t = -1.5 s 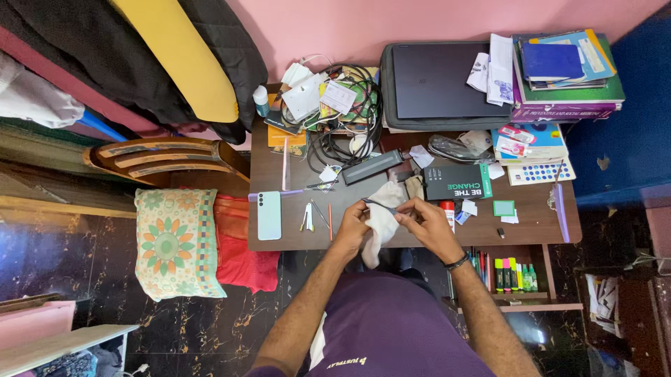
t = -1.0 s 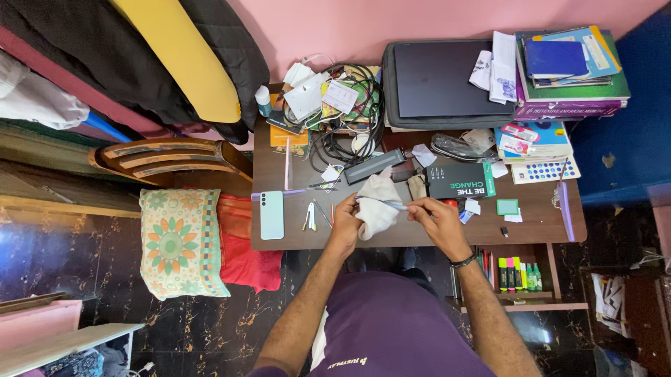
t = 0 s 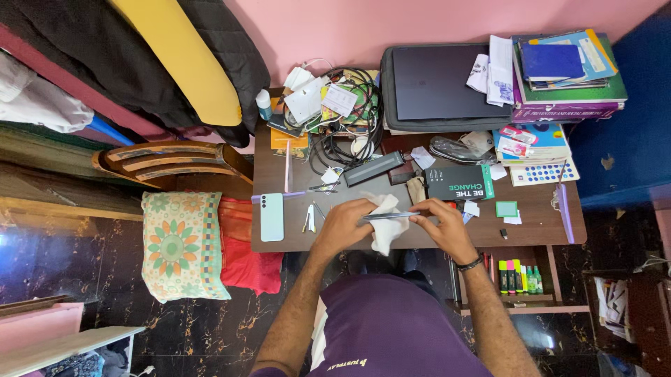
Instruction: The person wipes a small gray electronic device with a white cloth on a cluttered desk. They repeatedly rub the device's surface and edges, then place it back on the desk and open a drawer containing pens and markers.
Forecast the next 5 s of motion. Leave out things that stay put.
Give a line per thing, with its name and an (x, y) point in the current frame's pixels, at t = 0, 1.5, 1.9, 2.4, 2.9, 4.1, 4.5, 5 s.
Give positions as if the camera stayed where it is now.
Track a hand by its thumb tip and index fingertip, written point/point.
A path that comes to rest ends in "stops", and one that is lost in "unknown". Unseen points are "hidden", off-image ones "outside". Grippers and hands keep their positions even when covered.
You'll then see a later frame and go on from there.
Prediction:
white cloth: (386, 222) (406, 222) (395, 217) (384, 201) (413, 257) stops
gray pen: (391, 216) hidden (421, 171) (416, 183) (422, 191) (398, 218) stops
left hand: (371, 225)/(377, 211) (398, 221)/(391, 197) (387, 211)/(379, 197) (384, 212)/(350, 174) (381, 220)/(370, 194) (400, 230)/(400, 229) stops
right hand: (411, 218)/(411, 210) (396, 210)/(387, 191) (421, 196)/(413, 195) (414, 205)/(409, 203) (421, 201)/(414, 204) (404, 243)/(396, 239) (416, 244)/(409, 240) (417, 241)/(411, 235)

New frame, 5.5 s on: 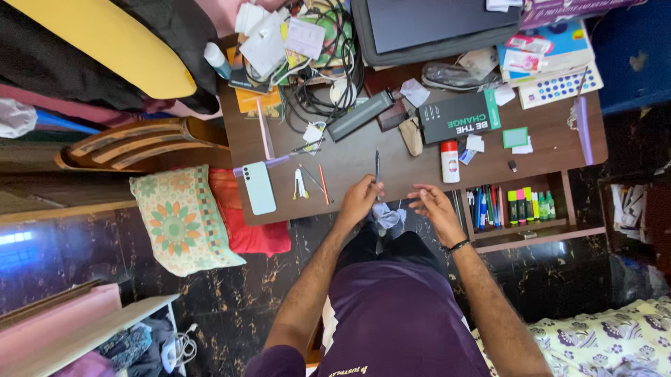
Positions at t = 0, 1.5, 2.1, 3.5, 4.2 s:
white cloth: (411, 217) (411, 217) (368, 97) (416, 150) (385, 143)
gray pen: (376, 172) (395, 162) (372, 163) (353, 128) (342, 117)
left hand: (382, 183)/(379, 184) (407, 163)/(411, 167) (384, 166)/(390, 169) (356, 143)/(346, 141) (358, 134)/(345, 133)
right hand: (423, 192)/(415, 188) (416, 127)/(414, 110) (378, 123)/(379, 115) (448, 132)/(452, 134) (405, 137)/(408, 120)

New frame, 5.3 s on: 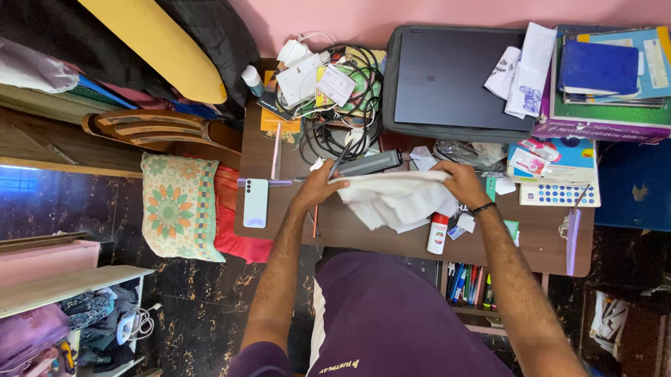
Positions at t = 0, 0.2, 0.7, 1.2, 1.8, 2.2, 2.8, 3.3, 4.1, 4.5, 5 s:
white cloth: (396, 198) (397, 191) (390, 189) (357, 198) (363, 201) (349, 187) (346, 193) (345, 205) (364, 186) (379, 180) (379, 204)
gray pen: (338, 162) (339, 164) (341, 167) hidden hidden hidden (294, 180) (304, 177) (310, 162) (324, 189) (333, 191)
left hand: (349, 184)/(334, 176) (352, 185)/(337, 177) (351, 180)/(339, 177) (303, 175)/(303, 164) (323, 179)/(315, 157) (294, 162)/(289, 145) (295, 195)/(288, 188) (305, 196)/(300, 181) (308, 167)/(307, 163) (315, 198)/(315, 197) (334, 198)/(327, 195)
right hand: (438, 177)/(432, 170) (441, 165)/(438, 165) (395, 197)/(399, 191) (377, 186)/(376, 190) (349, 194)/(360, 194) (403, 152)/(403, 148) (393, 216)/(390, 214) (380, 198)/(384, 181) (410, 178)/(409, 172) (429, 214)/(427, 208) (428, 210)/(431, 208)

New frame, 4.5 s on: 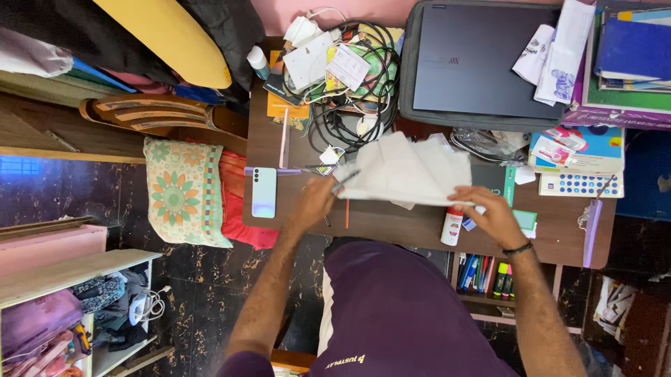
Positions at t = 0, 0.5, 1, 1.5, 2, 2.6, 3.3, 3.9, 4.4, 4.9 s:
white cloth: (405, 172) (400, 193) (397, 190) (400, 185) (403, 208) (402, 214) (401, 221) (426, 221) (421, 213) (452, 187)
gray pen: (345, 180) (350, 179) (382, 198) (366, 193) (354, 170) (366, 213) (402, 202) (405, 197) (391, 188) (363, 195)
left hand: (335, 190)/(335, 188) (352, 187)/(344, 183) (377, 221)/(373, 193) (355, 199)/(351, 197) (362, 191)/(352, 183) (353, 217)/(355, 212) (396, 221)/(395, 204) (408, 231)/(401, 211) (395, 223)/(383, 202) (366, 214)/(354, 204)
right hand: (457, 208)/(454, 202) (451, 200)/(453, 197) (427, 214)/(424, 189) (440, 195)/(438, 189) (453, 194)/(455, 195) (461, 221)/(453, 217) (422, 221)/(423, 214) (467, 199)/(454, 191) (475, 189)/(468, 185) (469, 200)/(458, 195)

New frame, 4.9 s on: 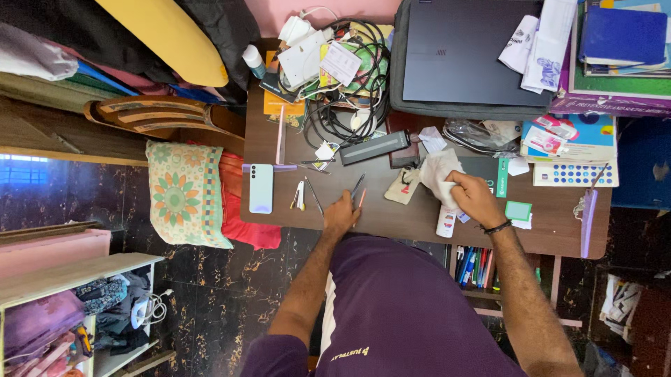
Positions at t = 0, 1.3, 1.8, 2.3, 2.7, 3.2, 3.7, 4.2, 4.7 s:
white cloth: (440, 175) (400, 192) (398, 177) (391, 177) (416, 182) (390, 183) (397, 203) (397, 172) (383, 197)
gray pen: (356, 188) (407, 184) (362, 175) (354, 168) (367, 169) (363, 140) (382, 169) (368, 159) (371, 184)
left hand: (360, 207)/(348, 198) (377, 198)/(385, 184) (348, 173)/(348, 175) (351, 173)/(353, 163) (354, 168)/(353, 156) (356, 137)/(366, 131) (385, 178)/(386, 162) (381, 165)/(375, 169) (370, 197)/(377, 181)
right hand: (457, 187)/(447, 183) (399, 190)/(406, 172) (404, 175)/(410, 160) (404, 174)/(410, 159) (419, 188)/(421, 165) (411, 177)/(415, 164) (404, 180)/(404, 160) (459, 174)/(417, 154) (402, 197)/(395, 165)

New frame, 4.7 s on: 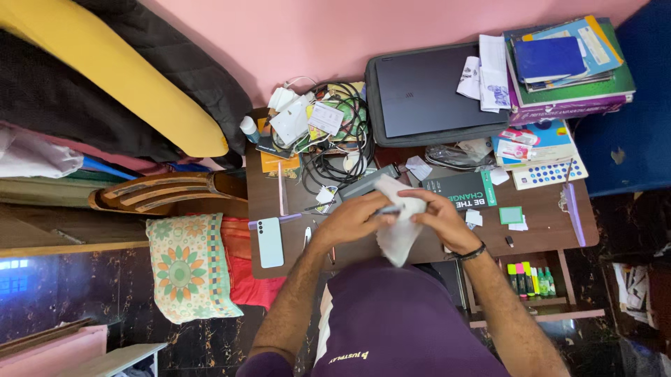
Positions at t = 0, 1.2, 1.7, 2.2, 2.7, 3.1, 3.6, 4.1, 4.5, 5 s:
white cloth: (398, 222) (415, 211) (389, 222) (401, 209) (401, 200) (380, 221) (382, 219) (387, 182) (410, 168) (424, 193)
gray pen: (388, 210) (391, 205) (385, 201) (379, 198) (380, 198) (375, 201) (388, 182) (385, 207) (385, 203) (358, 189)
left hand: (391, 221)/(391, 208) (381, 211)/(379, 204) (386, 212)/(370, 212) (364, 203)/(359, 196) (364, 199)/(359, 197) (379, 206)/(376, 198) (377, 202)/(377, 185) (396, 210)/(382, 202) (384, 211)/(380, 202) (351, 195)/(348, 188)
right hand: (415, 219)/(402, 194) (417, 210)/(414, 193) (392, 216)/(392, 199) (413, 206)/(412, 192) (409, 206)/(407, 191) (391, 210)/(390, 197) (391, 200)/(384, 194) (408, 181)/(398, 178) (449, 169)/(438, 164) (444, 204)/(433, 188)

